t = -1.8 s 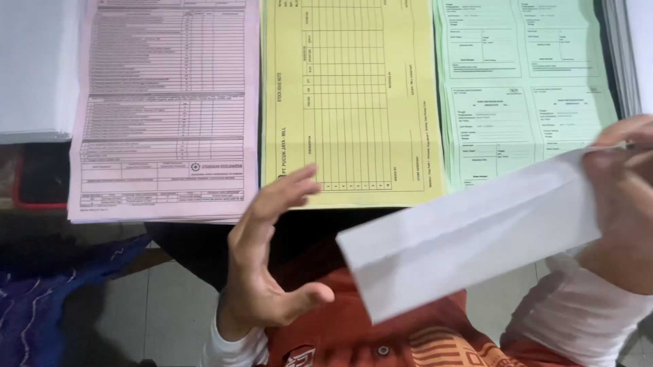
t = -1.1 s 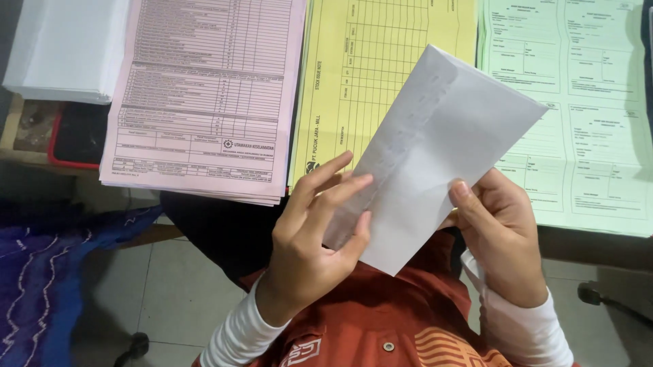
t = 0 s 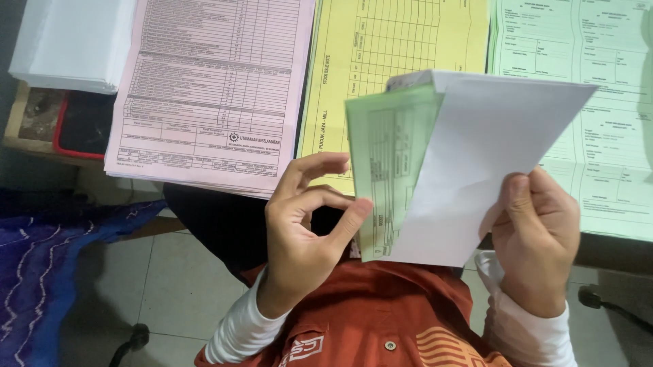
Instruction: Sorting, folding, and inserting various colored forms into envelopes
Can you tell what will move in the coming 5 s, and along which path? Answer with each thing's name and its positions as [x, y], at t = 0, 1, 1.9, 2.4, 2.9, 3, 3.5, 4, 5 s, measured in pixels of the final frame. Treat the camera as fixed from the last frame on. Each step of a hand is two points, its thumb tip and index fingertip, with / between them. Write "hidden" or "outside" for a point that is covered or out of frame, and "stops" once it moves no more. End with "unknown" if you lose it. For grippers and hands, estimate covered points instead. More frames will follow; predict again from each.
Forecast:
white envelope: [480, 163] [477, 147] [375, 143] [82, 23] [71, 17] [73, 13] [62, 26] stops
green docket form: [388, 168] [369, 119] [369, 119] [369, 119] [351, 131] [352, 131] [361, 121] [378, 139] [485, 123]
left hand: [366, 201]/[358, 209] [404, 225]/[401, 192] [366, 234]/[293, 145] [93, 22]/outside [105, 39]/outside [109, 34]/outside [334, 199]/[305, 135] [344, 183]/[333, 143] [354, 198]/[336, 193]
right hand: [515, 177]/[504, 214] [496, 191]/[535, 130] [416, 210]/[450, 141] [384, 227]/[378, 206] [367, 217]/[360, 207] [368, 216]/[361, 207] [400, 201]/[384, 207] [459, 215]/[512, 176] [525, 203]/[447, 152]

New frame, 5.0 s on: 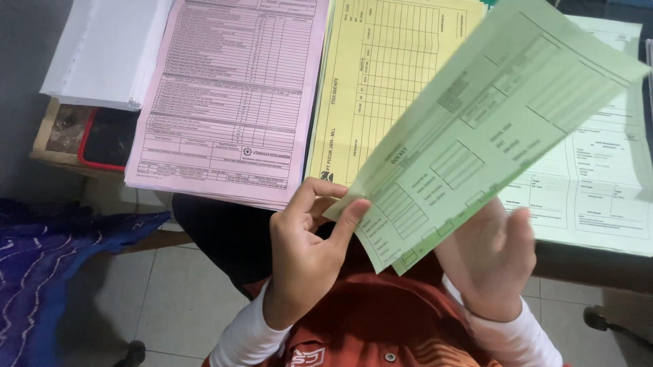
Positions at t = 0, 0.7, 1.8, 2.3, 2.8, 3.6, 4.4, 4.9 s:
green docket form: [485, 138] [373, 120] [369, 117] [367, 117] [363, 116] [349, 117] [352, 121] [341, 125]
left hand: [365, 206]/[348, 202] [219, 127]/[216, 141] [426, 178]/[432, 171] [444, 222]/[425, 185] [432, 213]/[420, 195] [410, 253]/[380, 193] [366, 219]/[306, 158] [362, 222]/[306, 157]
right hand: [523, 210]/[451, 164] [477, 160]/[498, 164] [508, 146]/[472, 129] [452, 183]/[419, 157] [434, 122]/[432, 90] [371, 174]/[353, 141] [390, 98]/[378, 80] [331, 131]/[311, 114]

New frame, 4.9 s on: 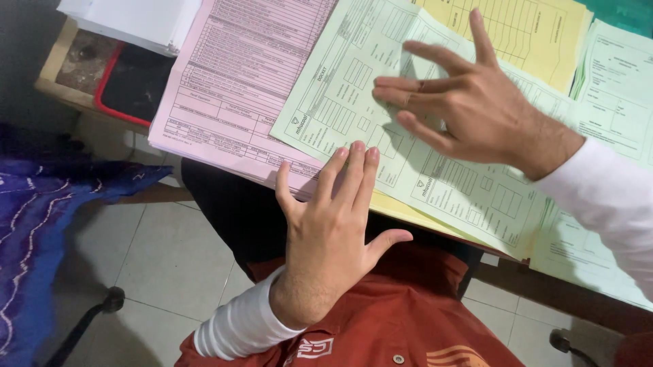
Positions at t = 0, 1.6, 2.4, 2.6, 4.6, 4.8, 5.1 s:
green docket form: [423, 120] [467, 131] [566, 131] hidden outside outside outside
left hand: [416, 232]/[371, 149] [416, 212]/[384, 154] [453, 247]/[478, 207] [472, 253]/[500, 208] [617, 198]/outside [588, 255]/outside [549, 321]/outside
right hand: [402, 123]/[378, 97] [485, 83]/[501, 78] [650, 110]/outside unknown

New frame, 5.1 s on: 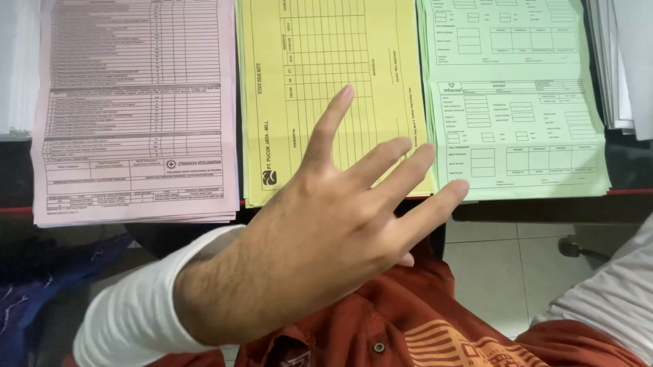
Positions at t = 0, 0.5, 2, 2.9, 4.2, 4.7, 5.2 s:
white envelope: [544, 117] [471, 158] [367, 163] [459, 128] hidden outside outside
pale yellow form: hidden hidden hidden [307, 173] [288, 156] [288, 156] [283, 145]
left hand: [406, 263]/[460, 177] [380, 231]/[368, 176] [317, 217]/[312, 204] [283, 186]/[267, 206] [65, 143]/outside [13, 79]/outside unknown

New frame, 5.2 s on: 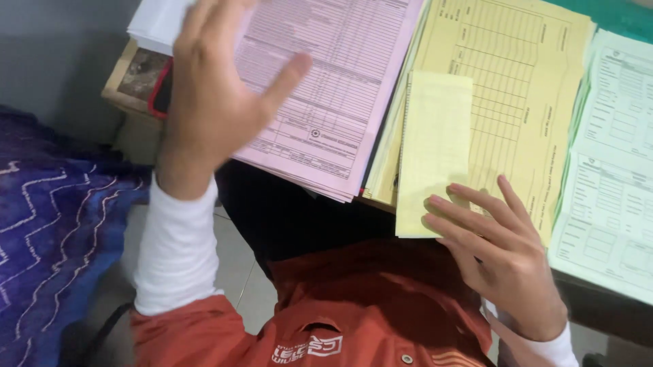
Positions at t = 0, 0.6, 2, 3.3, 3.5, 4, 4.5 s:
pale yellow form: [435, 155] [471, 171] [544, 220] [499, 124] [496, 136] [474, 105] [462, 109]
right hand: [443, 232]/[429, 220] [452, 246]/[453, 241] [625, 250]/[493, 182] [568, 211]/[563, 188] [556, 222]/[562, 190] [497, 226]/[498, 190] [468, 206]/[473, 176]

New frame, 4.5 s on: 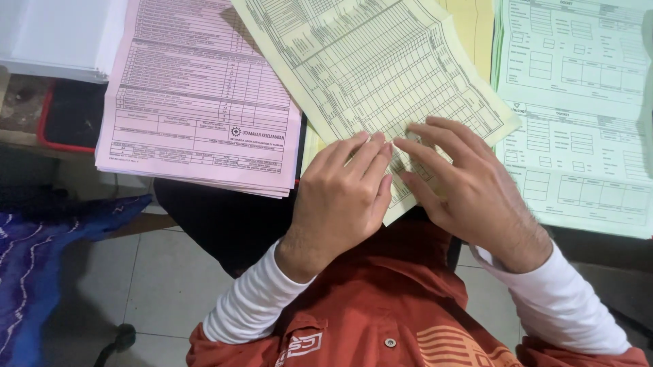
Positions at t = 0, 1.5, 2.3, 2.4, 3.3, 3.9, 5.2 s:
pale yellow form: [375, 80] [359, 77] [360, 86] [360, 86] [356, 84] [355, 84] [370, 76]
left hand: [389, 175]/[390, 144] [399, 160]/[382, 100] [352, 127]/[322, 63] [352, 126]/[322, 62] [343, 53]/[348, 0] [359, 108]/[347, 2] [373, 100]/outside
right hand: [399, 178]/[397, 147] [382, 88]/[362, 37] [329, 85]/[308, 31] [331, 81]/[314, 20] [331, 99]/outside [360, 126]/[360, 29] [450, 212]/[459, 121]

